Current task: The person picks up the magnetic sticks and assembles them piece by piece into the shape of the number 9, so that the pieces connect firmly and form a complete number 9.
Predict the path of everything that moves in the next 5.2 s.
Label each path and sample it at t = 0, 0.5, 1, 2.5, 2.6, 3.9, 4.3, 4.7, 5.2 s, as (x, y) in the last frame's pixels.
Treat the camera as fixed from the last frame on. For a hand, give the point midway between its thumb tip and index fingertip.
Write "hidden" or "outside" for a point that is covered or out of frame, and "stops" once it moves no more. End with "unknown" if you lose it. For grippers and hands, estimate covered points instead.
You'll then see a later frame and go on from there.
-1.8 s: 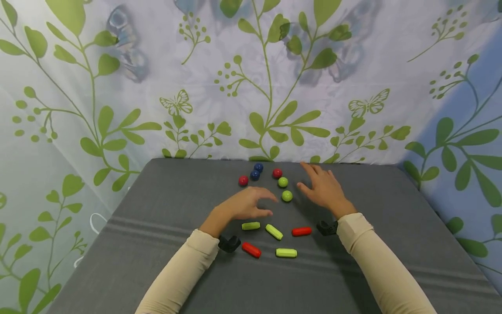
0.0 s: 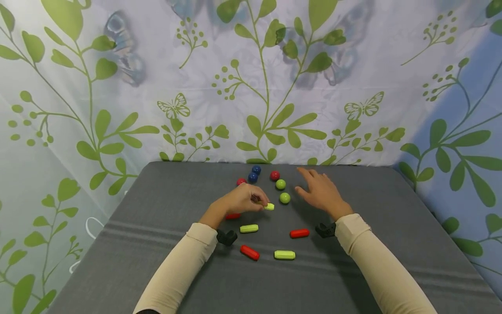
lime green magnetic stick: (267, 206) (263, 193) (264, 194) stops
lime green magnetic ball: (285, 198) (285, 198) (284, 198) (276, 195) stops
left hand: (268, 209) (265, 196) (266, 197) (267, 198) (267, 198) (267, 199) (262, 199) (256, 194) (244, 190)
right hand: (301, 179) (292, 189) (289, 197) (279, 196) (279, 197) (271, 197) stops

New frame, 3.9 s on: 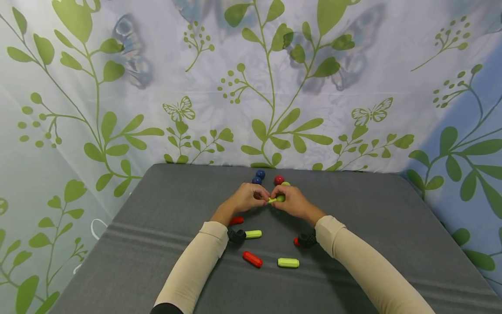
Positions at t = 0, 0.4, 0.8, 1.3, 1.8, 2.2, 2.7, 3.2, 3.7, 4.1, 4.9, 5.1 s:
red magnetic ball: hidden hidden hidden (246, 187) (245, 187) (246, 188) (248, 186) (255, 194) (256, 199) stops
left hand: (271, 204) (266, 203) (260, 199) (248, 194) (247, 190) (251, 191) (251, 189) (257, 196) (258, 200) (259, 201) (243, 201) (240, 203)

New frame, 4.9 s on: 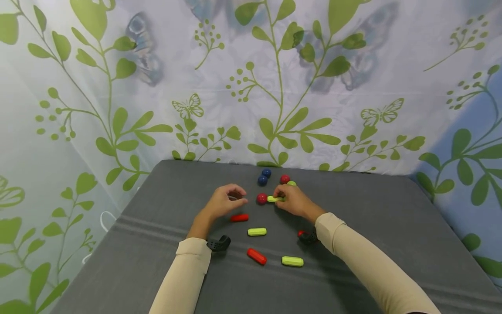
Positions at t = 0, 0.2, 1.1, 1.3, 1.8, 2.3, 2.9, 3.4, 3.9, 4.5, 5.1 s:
red magnetic stick: (239, 217) (239, 217) (241, 217) (242, 214) (250, 210) (256, 209) (257, 209) stops
left hand: (249, 199) (246, 201) (248, 220) (248, 216) (257, 205) (262, 203) (263, 205) (264, 206) (265, 208) (261, 205) (263, 179)

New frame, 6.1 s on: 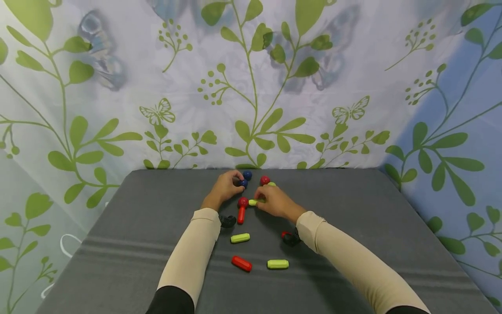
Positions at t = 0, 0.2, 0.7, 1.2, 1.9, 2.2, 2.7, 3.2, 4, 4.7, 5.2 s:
blue magnetic ball: (243, 184) (244, 184) (237, 177) (231, 187) (229, 204) (229, 206) (230, 211) (234, 220) (239, 224) stops
left hand: (246, 185) (246, 185) (239, 180) (232, 190) (230, 206) (230, 209) (232, 215) (237, 224) (241, 226) (240, 220) (243, 213)
right hand: (259, 203) (260, 203) (249, 204) (243, 212) (245, 216) (245, 215) (245, 214) (244, 212) (245, 212) (254, 207) (248, 236)

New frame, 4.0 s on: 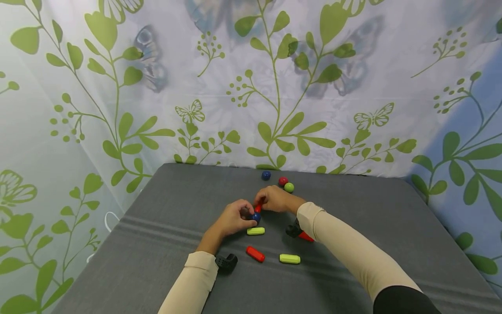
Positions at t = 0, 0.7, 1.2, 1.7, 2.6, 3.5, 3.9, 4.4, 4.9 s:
lime green magnetic stick: (256, 231) (256, 231) (256, 231) (256, 232) (264, 231) (280, 223) (278, 220) stops
left hand: (257, 220) (257, 214) (260, 208) (261, 210) (261, 216) (261, 221) stops
right hand: (262, 207) (271, 203) (264, 228) (263, 234) (267, 234) (281, 226) (280, 223) stops

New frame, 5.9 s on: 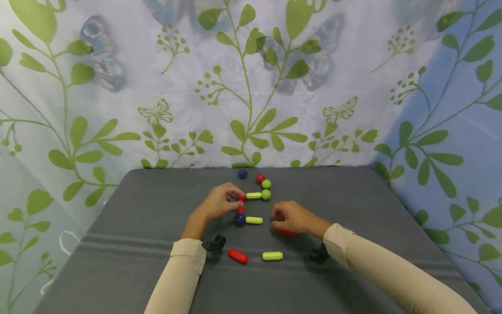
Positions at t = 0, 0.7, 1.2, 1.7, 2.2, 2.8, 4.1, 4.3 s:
red magnetic stick: (286, 231) (285, 230) (284, 227) (281, 220) (277, 213) (271, 203) (267, 205) (267, 205)
left hand: (247, 202) (272, 194) (272, 197) stops
right hand: (276, 224) (284, 229) (284, 228) (282, 223) (280, 216) (274, 206) (270, 205) (269, 205)

